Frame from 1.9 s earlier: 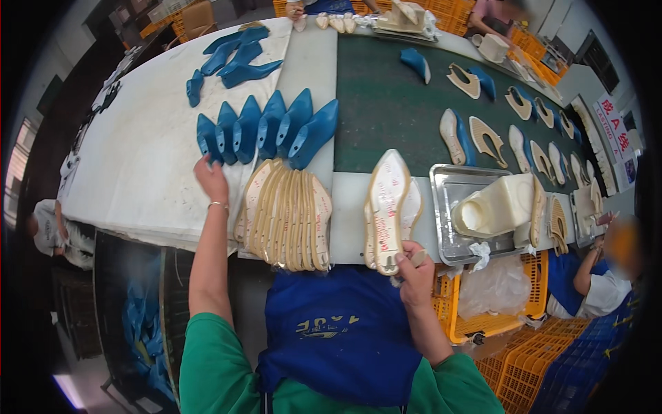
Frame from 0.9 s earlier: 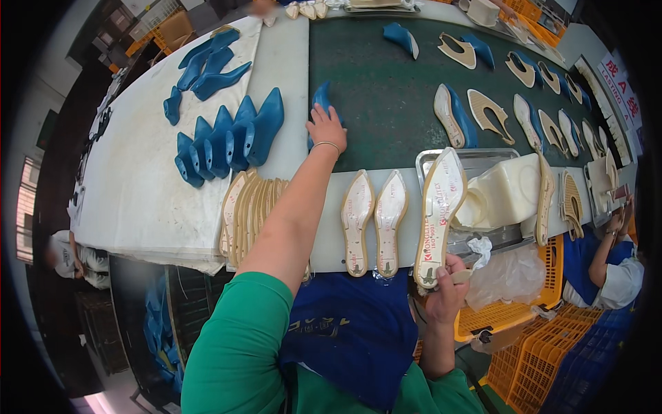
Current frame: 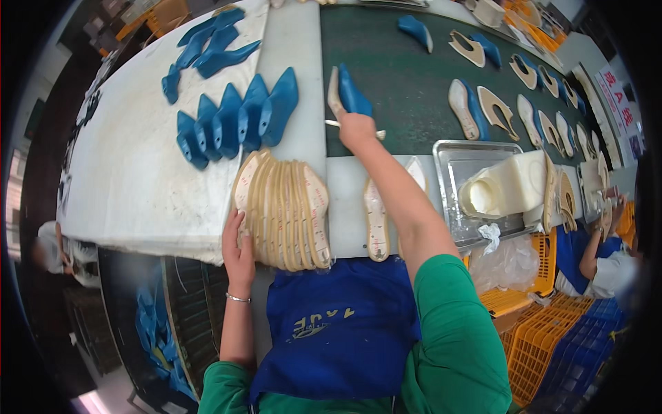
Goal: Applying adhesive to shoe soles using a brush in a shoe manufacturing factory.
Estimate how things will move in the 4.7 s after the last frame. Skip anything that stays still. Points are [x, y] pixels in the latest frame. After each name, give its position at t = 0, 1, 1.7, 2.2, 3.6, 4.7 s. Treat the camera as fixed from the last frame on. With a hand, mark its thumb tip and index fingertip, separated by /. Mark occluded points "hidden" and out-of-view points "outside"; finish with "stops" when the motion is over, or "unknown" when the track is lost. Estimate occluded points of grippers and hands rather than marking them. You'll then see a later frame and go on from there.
white insole with tan edging: [334, 95] [360, 140] stops
glue brush with pale handle: [354, 128] [500, 201] [497, 224] [438, 222] [423, 207] [399, 247]
white insole with tan edging: [318, 210] [300, 190] [353, 234] [372, 249] [361, 247] [356, 239]
left hand: [248, 232]/[245, 212] [305, 232]/[293, 204] [340, 256]/[343, 228] [355, 272]/[365, 242] [348, 265]/[357, 235] [349, 262]/[353, 225]
right hand: [346, 124]/[346, 116] [499, 199]/[499, 197] [500, 220]/[493, 220] [432, 219]/[428, 214] [413, 210]/[409, 207] [389, 243]/[391, 238]

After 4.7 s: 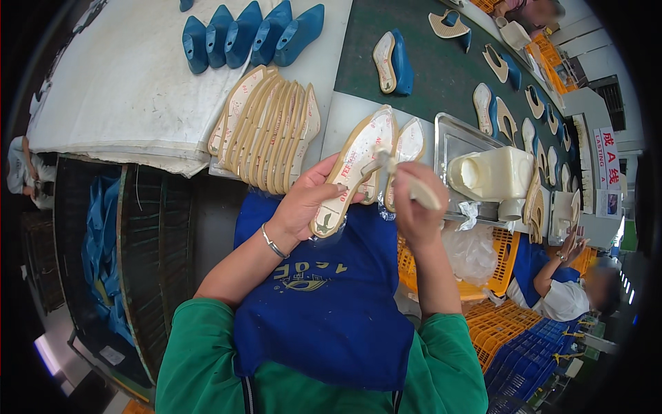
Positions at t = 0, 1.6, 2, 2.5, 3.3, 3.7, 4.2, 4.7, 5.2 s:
glue brush with pale handle: [407, 180] [438, 124] [445, 147] [465, 149] [478, 181] [496, 194] [486, 189] [477, 181] [450, 139]
white insole with tan edging: [357, 168] [366, 173] [362, 174] [340, 157] [348, 133] stops
white insole with tan edging: [307, 135] [307, 135] [307, 135] [307, 135] [307, 135] [303, 112] [316, 125] [363, 166] [368, 178]
left hand: [345, 189]/[354, 154] [333, 203]/[348, 169] [331, 201]/[345, 167] [326, 162]/[334, 145] [305, 151]/[298, 110] [299, 147]/[282, 110] [310, 139]/[310, 98] [351, 187]/[355, 142] [350, 204]/[364, 160]
right hand: [397, 174]/[400, 169] [429, 126]/[424, 131] [440, 138]/[435, 142] [464, 144]/[459, 145] [478, 175]/[473, 173] [496, 190]/[492, 188] [485, 185]/[480, 186] [484, 180]/[476, 175] [442, 137]/[441, 136]

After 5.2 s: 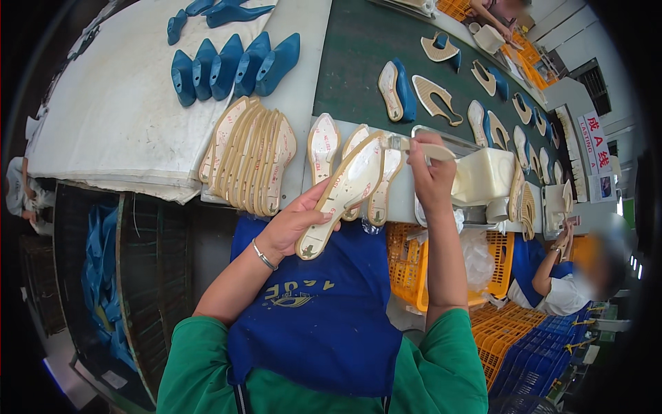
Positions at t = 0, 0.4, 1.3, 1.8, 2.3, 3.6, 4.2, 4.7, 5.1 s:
glue brush with pale handle: [418, 147] [428, 134] [369, 207] [347, 216] [374, 158] [425, 127] [437, 131] [475, 153] [472, 184]
white insole with tan edging: [344, 193] [349, 189] [334, 187] [326, 191] [325, 194] [337, 191] [337, 185] [308, 164] [286, 147]
left hand: [329, 219]/[341, 177] [326, 222]/[339, 182] [326, 208]/[337, 169] [323, 206]/[333, 164] [326, 212]/[337, 166] [324, 217]/[336, 169] [313, 218]/[327, 171] [290, 198]/[295, 150] [273, 174]/[274, 137]
right hand: [410, 146]/[409, 145] [420, 132]/[417, 134] [369, 200]/[370, 199] [354, 206]/[354, 206] [379, 155]/[376, 153] [418, 119]/[413, 124] [423, 127]/[419, 131] [465, 150]/[463, 152] [462, 178]/[464, 184]

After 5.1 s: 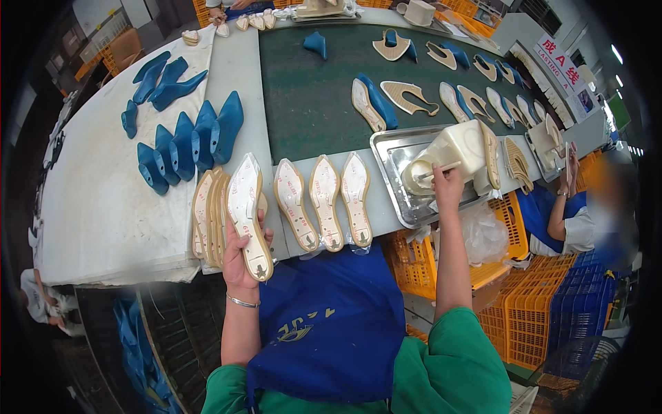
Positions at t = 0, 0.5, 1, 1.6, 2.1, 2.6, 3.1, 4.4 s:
white insole with tan edging: [247, 213] [251, 211] [275, 202] [228, 207] [222, 220] [213, 223] stops
small clear plastic sleeve: hidden hidden hidden hidden [243, 270] [245, 286] [245, 274] [268, 279]
left hand: [247, 239]/[239, 204] [252, 232]/[243, 206] [268, 223]/[263, 194] [221, 227]/[221, 208] [232, 262]/[239, 264] [228, 289]/[235, 295] [221, 268]/[234, 269] [246, 273]/[248, 264]
right hand: [434, 166]/[438, 171] [416, 197]/[426, 183] [294, 225]/[288, 225] [251, 242]/[254, 246] [243, 246]/[246, 251] [247, 263]/[239, 251] [258, 268]/[256, 269] [272, 271]/[269, 272]

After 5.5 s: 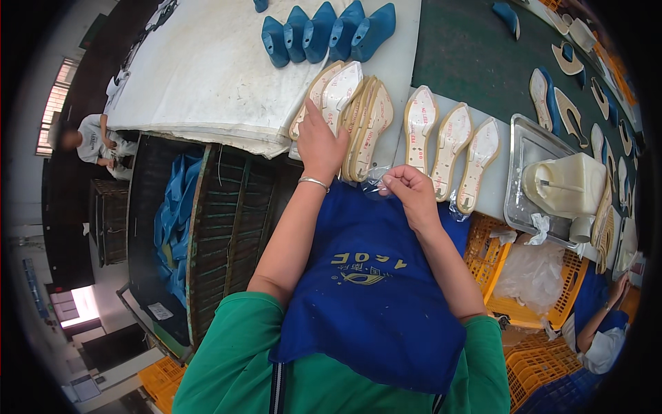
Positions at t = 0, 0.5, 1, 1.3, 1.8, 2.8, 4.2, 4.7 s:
white insole with tan edging: [338, 101] [317, 89] [333, 107] [342, 109] [354, 111] [369, 120] [361, 134] [363, 139]
small clear plastic sleeve: [376, 181] [363, 192] [365, 192] [367, 192] [370, 191] [388, 184] [397, 194] [394, 202]
left hand: [342, 129]/[305, 100] [312, 117]/[325, 99] [319, 121]/[349, 105] [323, 122]/[356, 111] [348, 133]/[373, 118] [379, 176]/[389, 126] [379, 165]/[389, 133] [377, 171]/[390, 136]
right hand: [387, 177]/[384, 178] [377, 194]/[375, 185] [362, 207]/[349, 183] [368, 203]/[357, 177] [382, 182]/[392, 140] [403, 173]/[406, 147] [420, 180]/[422, 157] [408, 178]/[410, 172]

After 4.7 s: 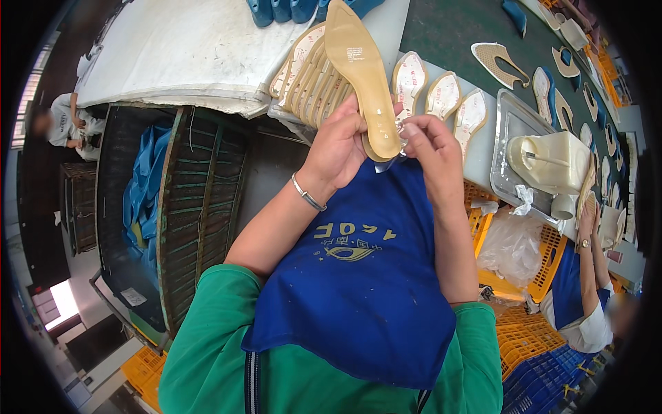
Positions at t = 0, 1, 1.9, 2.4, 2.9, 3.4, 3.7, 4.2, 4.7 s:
white insole with tan edging: [363, 80] [361, 71] [471, 105] [506, 103] [462, 23] [455, 27] [460, 35] stops
small clear plastic sleeve: [388, 153] [374, 137] [461, 166] [489, 154] hidden hidden hidden hidden hidden
blue shoe last: [363, 5] [363, 5] outside [464, 40] [475, 41] stops
stack of tan-edged insoles: [312, 81] [312, 81] [312, 81] [312, 81] [312, 81] [312, 81] [312, 81] [334, 73] [337, 73]
left hand: [371, 119]/[384, 86] [375, 117]/[381, 80] [390, 21]/outside [461, 72]/[464, 50] [368, 60]/[370, 33] [281, 110]/[278, 88] [272, 67]/[270, 59] [330, 69]/[306, 49] [325, 63]/[298, 42]
right hand: [405, 128]/[404, 124] [387, 130]/[385, 131] [471, 172]/[472, 169] [495, 156]/[498, 158] [464, 47]/[463, 45] [454, 51]/[454, 49] [390, 101]/[390, 83] [353, 99]/[358, 91] [345, 104]/[349, 92]

